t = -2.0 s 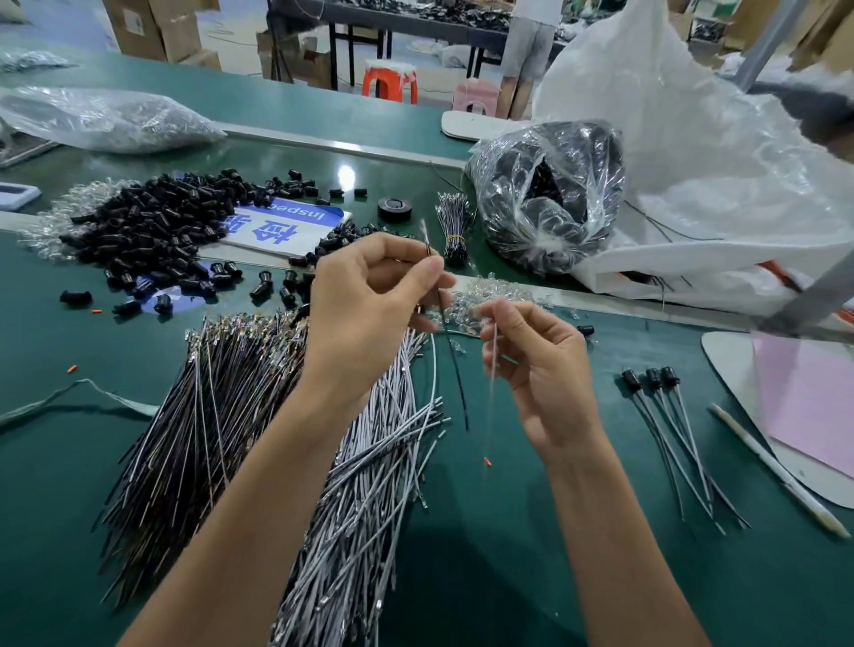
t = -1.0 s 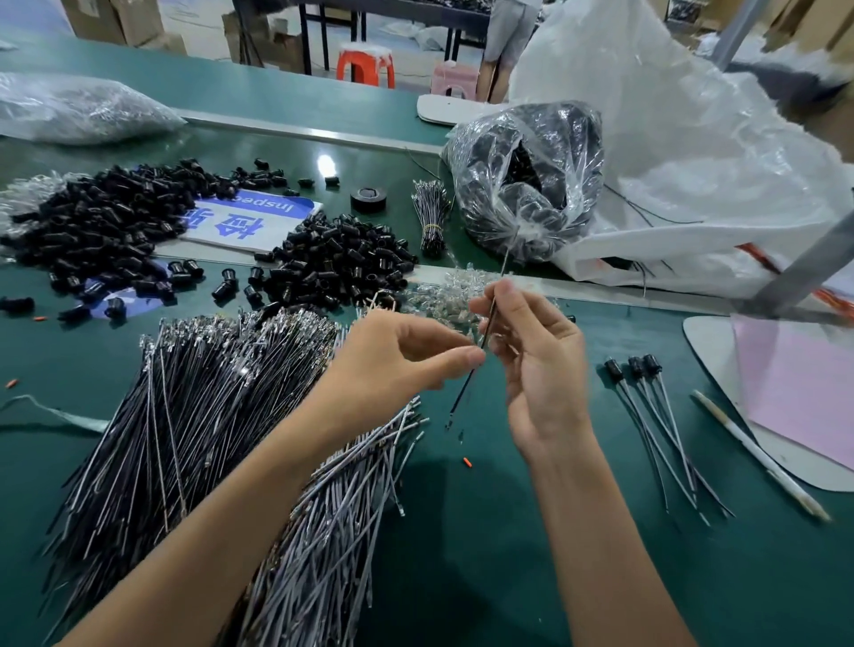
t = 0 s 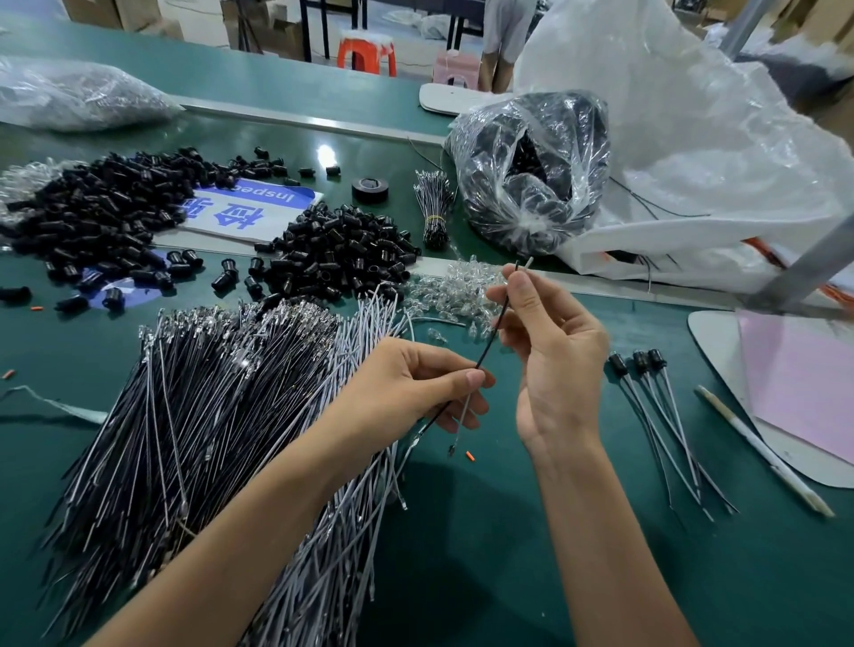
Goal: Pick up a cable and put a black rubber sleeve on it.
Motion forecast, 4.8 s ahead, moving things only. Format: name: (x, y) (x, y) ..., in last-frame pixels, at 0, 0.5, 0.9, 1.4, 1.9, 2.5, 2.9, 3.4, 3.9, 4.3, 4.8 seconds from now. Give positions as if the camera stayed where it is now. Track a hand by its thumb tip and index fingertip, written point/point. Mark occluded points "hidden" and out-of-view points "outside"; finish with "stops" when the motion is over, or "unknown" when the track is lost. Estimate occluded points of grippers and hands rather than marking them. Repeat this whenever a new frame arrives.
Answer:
black wire with metal terminal: (480, 360) (555, 371) (559, 370) (547, 376) (515, 358) hidden hidden hidden hidden hidden hidden
grey wire with metal terminal: (478, 374) (557, 376) (561, 372) (547, 376) (519, 362) hidden hidden hidden hidden hidden hidden
black rubber sleeve: hidden hidden hidden (446, 289) (437, 336) (439, 356) (440, 358) (443, 357) (444, 356) (445, 359) (452, 352)
left hand: (476, 378)/(491, 383) (440, 326)/(441, 320) (386, 271)/(400, 267) (449, 271)/(438, 276) (445, 351)/(449, 329) (450, 373)/(456, 349) (451, 372)/(460, 354) (457, 373)/(456, 348) (458, 373)/(451, 349) (460, 370)/(458, 345) (449, 369)/(438, 339)
right hand: (512, 276)/(502, 276) (556, 283)/(551, 280) (532, 298)/(534, 289) (513, 302)/(515, 297) (460, 339)/(459, 336) (450, 354)/(457, 352) (448, 360)/(454, 359) (460, 339)/(465, 345) (458, 332)/(466, 341) (456, 331)/(464, 340) (464, 324)/(468, 336)

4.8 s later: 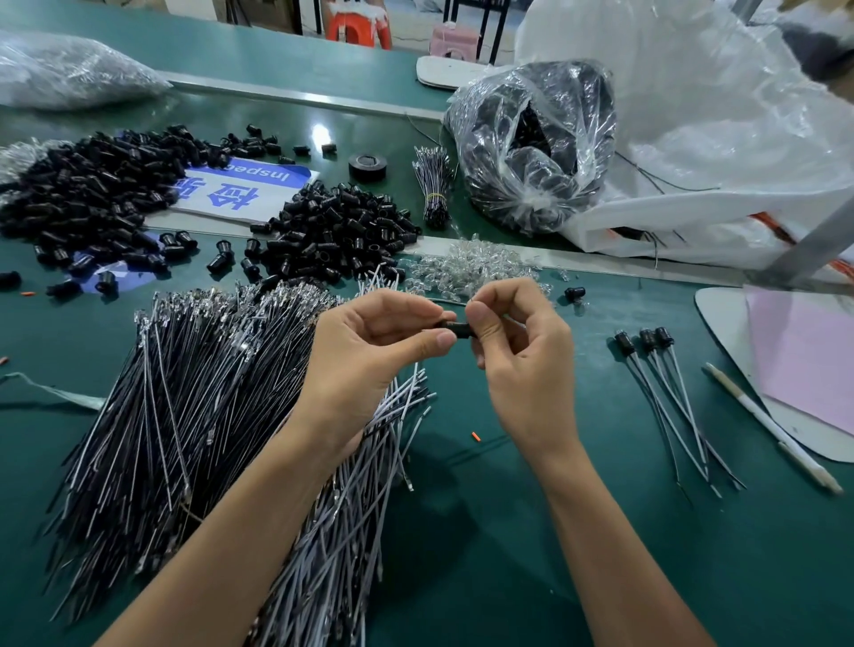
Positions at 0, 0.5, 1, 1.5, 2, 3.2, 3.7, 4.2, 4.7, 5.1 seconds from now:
black wire with metal terminal: hidden hidden (459, 308) (463, 303) (471, 304) hidden (419, 290) (540, 319) (490, 385) (467, 371)
grey wire with metal terminal: hidden hidden (458, 314) (463, 312) (478, 310) hidden (422, 282) (491, 361) (457, 403) (462, 375)
black rubber sleeve: (456, 330) (459, 321) (437, 303) (441, 306) (450, 310) (442, 325) (510, 303) (566, 273) (456, 309) (423, 289)
left hand: (454, 347)/(442, 316) (450, 329)/(450, 303) (426, 316)/(417, 279) (435, 321)/(423, 281) (439, 326)/(430, 283) (431, 301)/(431, 303) (326, 263)/(337, 265) (424, 270)/(456, 292) (484, 341)/(489, 310) (449, 303)/(453, 288)
right hand: (468, 300)/(472, 313) (477, 294)/(479, 306) (471, 314)/(470, 314) (465, 315)/(465, 296) (466, 311)/(481, 289) (442, 334)/(440, 326) (500, 313)/(505, 295) (572, 270)/(532, 274) (470, 314)/(470, 312) (436, 340)/(426, 352)

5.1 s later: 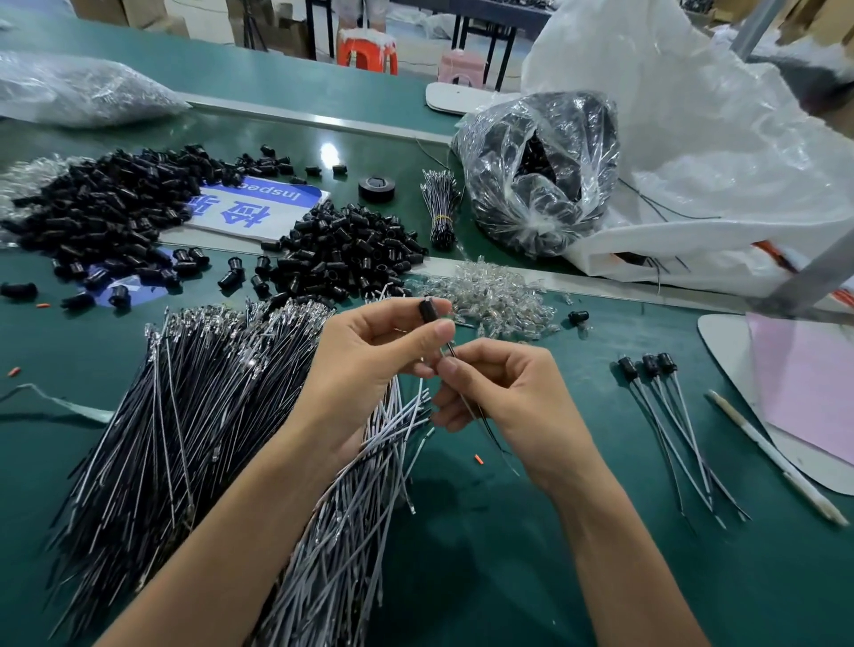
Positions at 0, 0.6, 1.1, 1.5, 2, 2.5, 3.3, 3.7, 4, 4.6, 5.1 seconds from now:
grey wire with metal terminal: (464, 398) (472, 402) (473, 396) (476, 403) stops
black rubber sleeve: (428, 312) (446, 336) (442, 331) (438, 333) (438, 334) (440, 339) (445, 336) stops
left hand: (453, 327)/(457, 311) (452, 316)/(454, 300) (437, 314)/(431, 308) (433, 315)/(426, 306) (433, 315)/(426, 306) (437, 323)/(432, 317) (438, 320)/(445, 312) (439, 323)/(441, 316) (440, 319)/(448, 306) (444, 324)/(450, 306) (439, 324)/(446, 313)
right hand: (439, 362)/(429, 374) (439, 354)/(433, 364) (446, 351)/(434, 353) (446, 357)/(438, 346) (443, 359)/(439, 347) (439, 358)/(435, 350) (443, 354)/(442, 345) stops

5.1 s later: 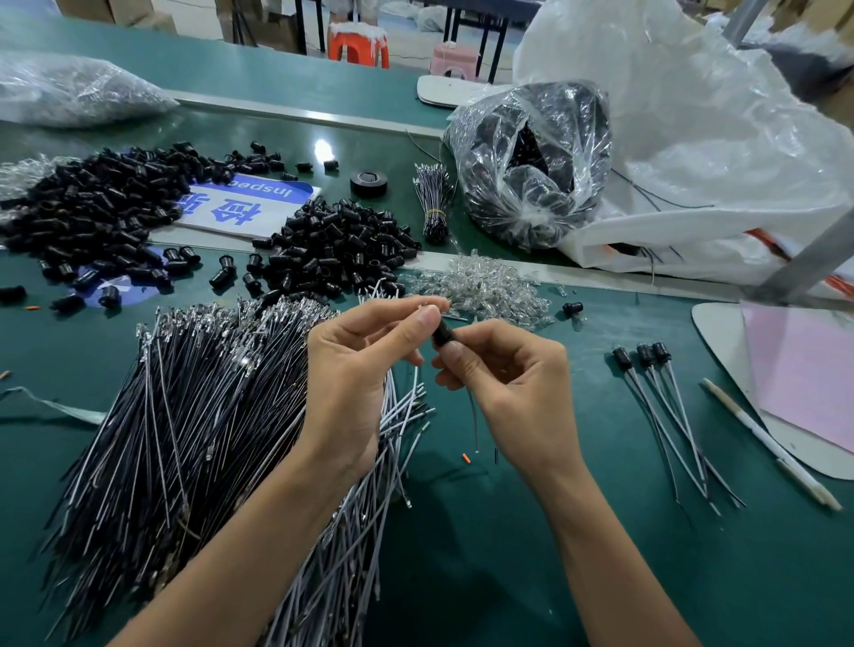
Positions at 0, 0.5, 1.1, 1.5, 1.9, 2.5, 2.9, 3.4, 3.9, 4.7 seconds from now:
black wire with metal terminal: (478, 394) (479, 387) (440, 363) (410, 385) (410, 398) (411, 407) hidden hidden hidden hidden
grey wire with metal terminal: (472, 400) (479, 398) (437, 369) (410, 402) (406, 409) (407, 416) hidden hidden hidden hidden
black rubber sleeve: (442, 334) (435, 312) (406, 289) (384, 275) (433, 338) (445, 336) (451, 349) (459, 350) (464, 365) (473, 369)
small clear bulb: hidden hidden hidden hidden hidden (477, 325) (467, 341) (471, 344) (474, 364) hidden
left hand: (432, 317)/(438, 306) (460, 331)/(469, 311) (433, 306)/(433, 280) (401, 295)/(417, 279) (437, 359)/(444, 342) (455, 351)/(448, 339) (455, 370)/(455, 349) (460, 365)/(456, 349) (463, 378)/(464, 364) (470, 380)/(476, 369)
right hand: (438, 347)/(438, 344) (445, 334)/(447, 348) (421, 343)/(430, 359) (443, 336)/(416, 358) (533, 353)/(514, 311) (484, 321)/(477, 318) (471, 340)/(463, 335) (470, 346)/(464, 342) (475, 368)/(473, 358) (473, 365)/(471, 360)

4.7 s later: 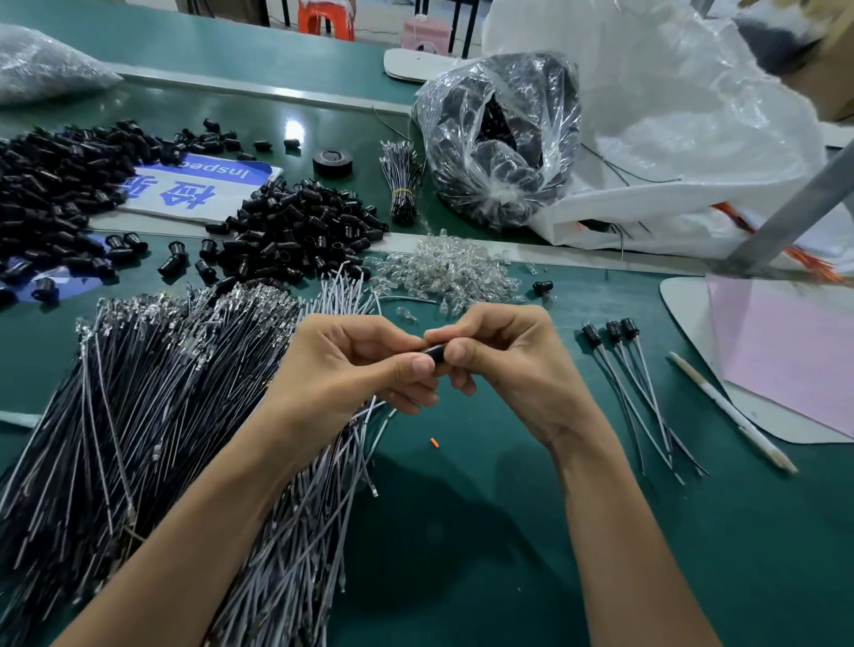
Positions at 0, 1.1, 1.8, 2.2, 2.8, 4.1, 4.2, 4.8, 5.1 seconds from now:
black rubber sleeve: (435, 354) hidden (609, 340) stops
grey wire with metal terminal: hidden hidden (387, 372) (401, 383) (396, 394) stops
grey wire with metal terminal: hidden hidden hidden hidden hidden (365, 328) (393, 349) (407, 322) (436, 369)
black wire with metal terminal: hidden hidden hidden hidden hidden hidden hidden (439, 346) (461, 360)
left hand: (432, 366)/(439, 354) (289, 271)/(293, 256) (291, 277)/(298, 271) (279, 271)/(287, 263) (177, 247)/(182, 232) (301, 368)/(294, 342) (296, 353)/(283, 326) (419, 287)/(415, 276) (427, 309)/(423, 300)
right hand: (437, 349)/(433, 345) (580, 312)/(594, 302) (404, 291)/(400, 274) (403, 309)/(411, 294) (330, 343)/(306, 340) (399, 278)/(388, 285) (426, 268)/(415, 277) (426, 274)/(419, 281) (429, 298)/(429, 302)

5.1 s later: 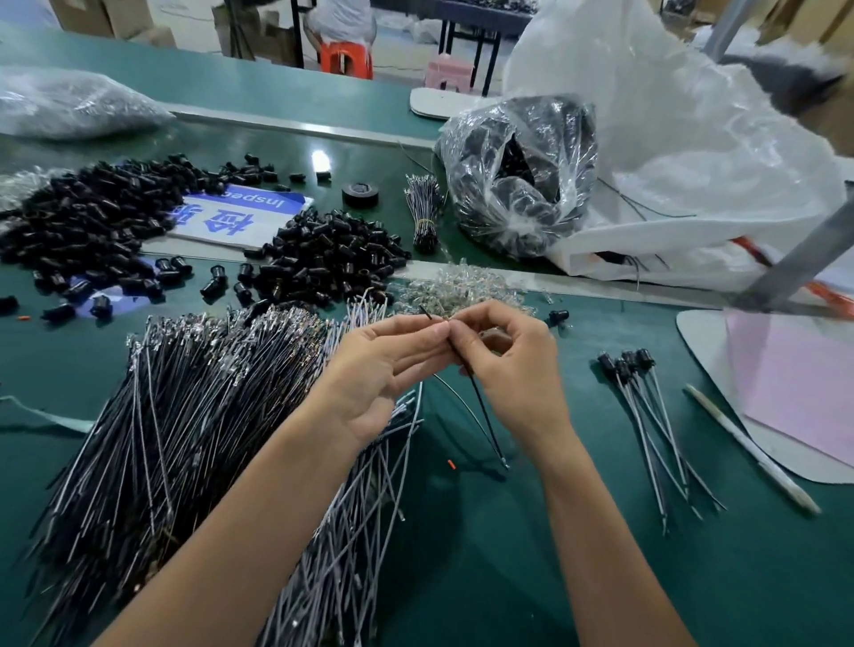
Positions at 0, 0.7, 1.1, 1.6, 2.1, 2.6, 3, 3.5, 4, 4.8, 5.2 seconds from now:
grey wire with metal terminal: (451, 392) (484, 392) (553, 348) (499, 360) (487, 372) (473, 388) (476, 389) (503, 374) (501, 383) hidden hidden
black wire with metal terminal: (475, 384) (489, 376) (544, 355) (508, 335) (484, 353) (471, 361) (490, 334) (498, 341) (477, 360) (443, 372) (452, 320)
black wire with metal terminal: hidden (458, 412) (431, 402) (456, 384) (447, 391) (429, 383) (435, 386) (450, 407) hidden hidden hidden
left hand: (444, 335)/(441, 327) (452, 422)/(483, 408) (419, 408)/(437, 406) (471, 394)/(482, 377) (441, 324)/(462, 331) (445, 323)/(442, 323) (457, 325)/(446, 332) (457, 336)/(460, 314) (431, 305)/(438, 303) (441, 332)/(433, 343) (441, 347)/(447, 351)
right hand: (447, 325)/(446, 329) (492, 302)/(481, 304) (561, 290)/(571, 278) (525, 299)/(512, 294) (508, 303)/(498, 300) (482, 313)/(476, 305) (490, 307)/(484, 300) (529, 300)/(528, 294) (504, 299)/(504, 304) (446, 322)/(446, 331) (458, 324)/(464, 329)

